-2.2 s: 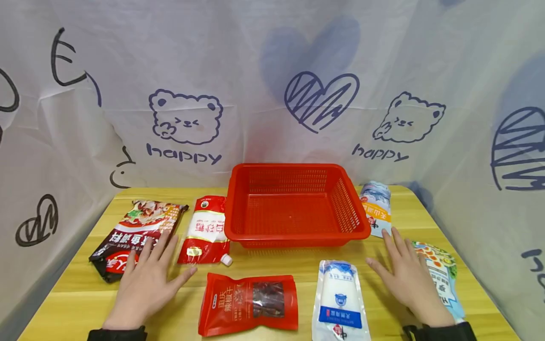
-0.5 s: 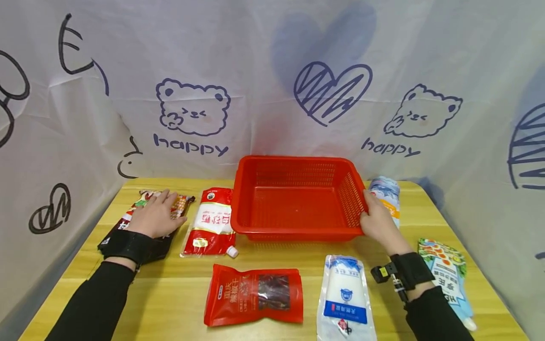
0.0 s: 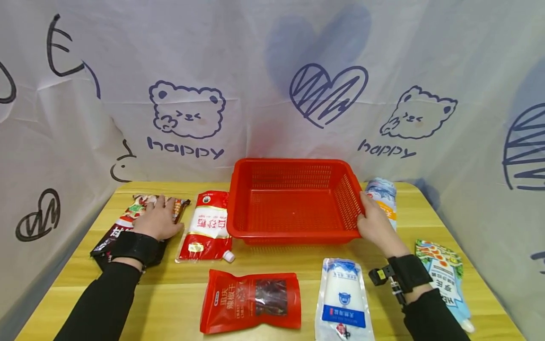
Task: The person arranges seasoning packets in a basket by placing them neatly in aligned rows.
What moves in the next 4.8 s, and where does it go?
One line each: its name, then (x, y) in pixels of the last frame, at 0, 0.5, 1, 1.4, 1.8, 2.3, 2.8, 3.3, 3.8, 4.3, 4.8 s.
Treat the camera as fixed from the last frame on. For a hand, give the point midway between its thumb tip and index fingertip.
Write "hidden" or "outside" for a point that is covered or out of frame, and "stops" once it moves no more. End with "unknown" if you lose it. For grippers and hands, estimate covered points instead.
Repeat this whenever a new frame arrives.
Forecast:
black and red fish seasoning packet: (135, 228) (134, 229) (132, 229) (129, 228) (132, 221) (154, 216) (175, 213) (207, 212) (229, 217) (236, 218) (244, 217)
left hand: (182, 209) (180, 209) (176, 207) (167, 198) (161, 190) (178, 187) (203, 191) (237, 199) (260, 211) (266, 213) (268, 215)
right hand: (354, 199) (354, 199) (354, 199) (354, 199) (353, 199) (353, 196) (343, 190) (307, 192) (276, 202) (276, 207) (281, 206)

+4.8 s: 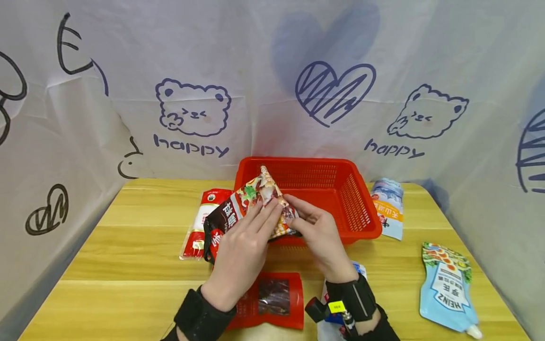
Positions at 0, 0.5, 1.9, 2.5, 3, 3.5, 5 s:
black and red fish seasoning packet: (247, 215) (260, 222) (257, 232) (256, 232) (262, 242) (265, 246) (268, 226)
left hand: (272, 214) (275, 216) (239, 207) (238, 207) (250, 215) (257, 223) (241, 206)
right hand: (285, 205) (293, 199) (292, 200) (292, 196) (286, 202) (281, 212) (301, 197)

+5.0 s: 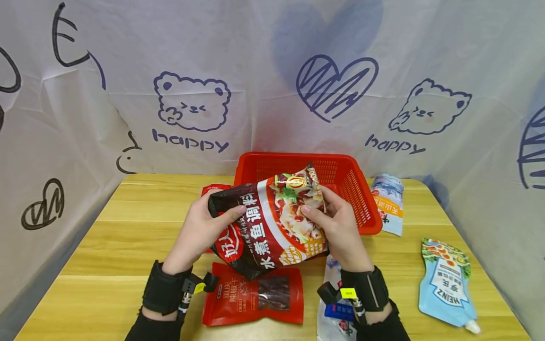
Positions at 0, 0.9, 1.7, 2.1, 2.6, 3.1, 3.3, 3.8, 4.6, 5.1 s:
black and red fish seasoning packet: (268, 223) (267, 230) (268, 246) (271, 246) (273, 229) (272, 207) (272, 207) (272, 210) (278, 229) (278, 228)
left hand: (241, 202) (247, 212) (258, 225) (258, 226) (250, 216) (248, 205) (248, 206) (247, 205) (256, 218) (254, 213)
right hand: (301, 193) (303, 191) (287, 218) (291, 220) (301, 211) (311, 196) (308, 197) (306, 200) (293, 213) (294, 211)

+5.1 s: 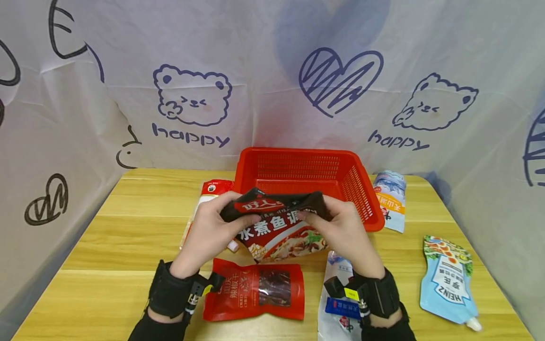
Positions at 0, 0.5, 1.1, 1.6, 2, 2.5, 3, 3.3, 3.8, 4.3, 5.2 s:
black and red fish seasoning packet: (279, 225) (280, 207) (279, 200) (282, 211) (285, 218) (288, 214) (320, 182) (333, 161) (351, 157) (356, 172) (361, 182)
left hand: (256, 210) (256, 201) (261, 209) (263, 213) (266, 219) (264, 216) (259, 211) (258, 218) (257, 224) stops
right hand: (296, 209) (301, 196) (300, 193) (312, 194) (299, 210) (306, 205) (340, 171) (353, 155) (366, 147) (367, 162) (377, 171)

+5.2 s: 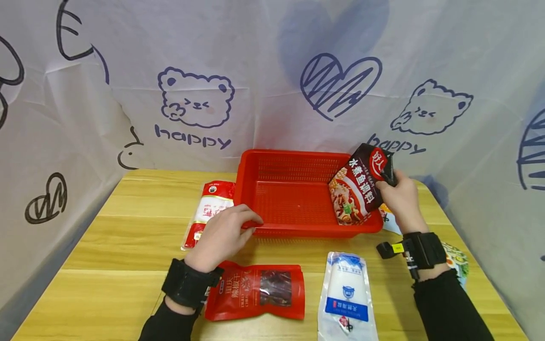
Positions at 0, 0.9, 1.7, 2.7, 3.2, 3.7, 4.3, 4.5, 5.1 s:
red and white spouted sugar pouch: (209, 212) (209, 212) (209, 212) (209, 212) (209, 212) (221, 214) (222, 213) (221, 212) (208, 205)
left hand: (258, 225) (258, 225) (258, 225) (233, 194) (206, 198) (208, 210) (211, 208) (208, 205) (193, 192)
right hand: (376, 174) (316, 202) (278, 224) stops

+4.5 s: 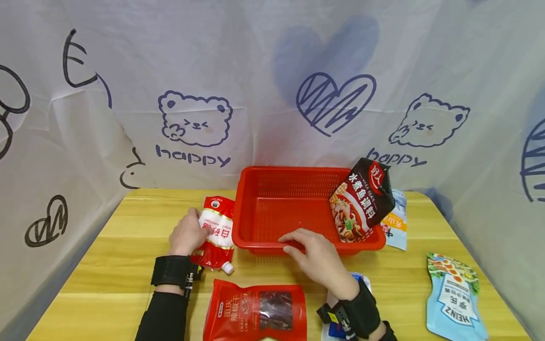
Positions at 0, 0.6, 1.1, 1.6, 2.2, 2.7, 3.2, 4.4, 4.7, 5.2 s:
red and white spouted sugar pouch: (215, 231) (201, 224) (196, 210) (213, 201) (248, 213) (273, 224) (278, 229) (280, 243) (277, 253) (270, 251)
left hand: (208, 221) (192, 208) (185, 195) (200, 188) (237, 195) (260, 206) (267, 211) (259, 202) (264, 208) (264, 207)
right hand: (279, 241) (279, 241) (279, 241) (279, 241) (285, 221) (296, 211) (295, 213) (298, 215) (291, 223) (287, 224)

